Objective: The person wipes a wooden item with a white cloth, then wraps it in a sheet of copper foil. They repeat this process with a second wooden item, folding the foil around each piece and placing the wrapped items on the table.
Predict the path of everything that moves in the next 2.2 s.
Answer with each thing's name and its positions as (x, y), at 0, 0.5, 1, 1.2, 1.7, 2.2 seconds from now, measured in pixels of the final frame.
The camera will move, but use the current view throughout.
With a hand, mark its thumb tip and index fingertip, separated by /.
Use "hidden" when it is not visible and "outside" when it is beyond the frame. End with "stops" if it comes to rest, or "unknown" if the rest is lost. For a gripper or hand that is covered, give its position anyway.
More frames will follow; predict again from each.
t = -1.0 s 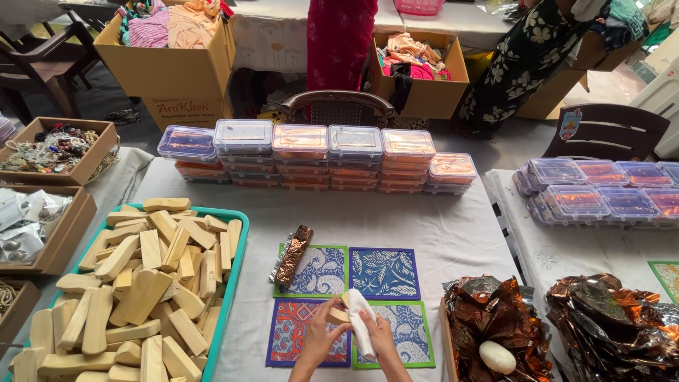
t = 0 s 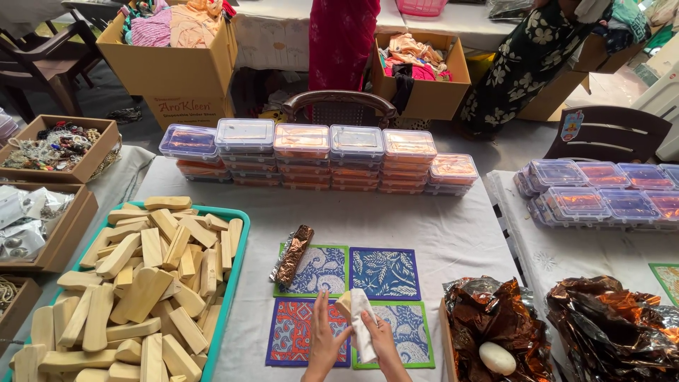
white cloth: (362, 323) (381, 309) (351, 325) (364, 323) (367, 318) (371, 318)
light wooden block: (366, 329) (377, 336) (351, 319) (340, 312) (367, 349) (352, 318)
left hand: (354, 328)/(328, 290) (381, 356)/(370, 328) (349, 323)/(322, 294) (346, 319)/(334, 299) (367, 344)/(344, 311) (341, 312)/(345, 303)
right hand: (364, 311)/(356, 313) (392, 309)/(376, 310) (354, 316)/(349, 311) (366, 313)/(359, 312) (374, 312)/(360, 313) (373, 314)/(367, 314)

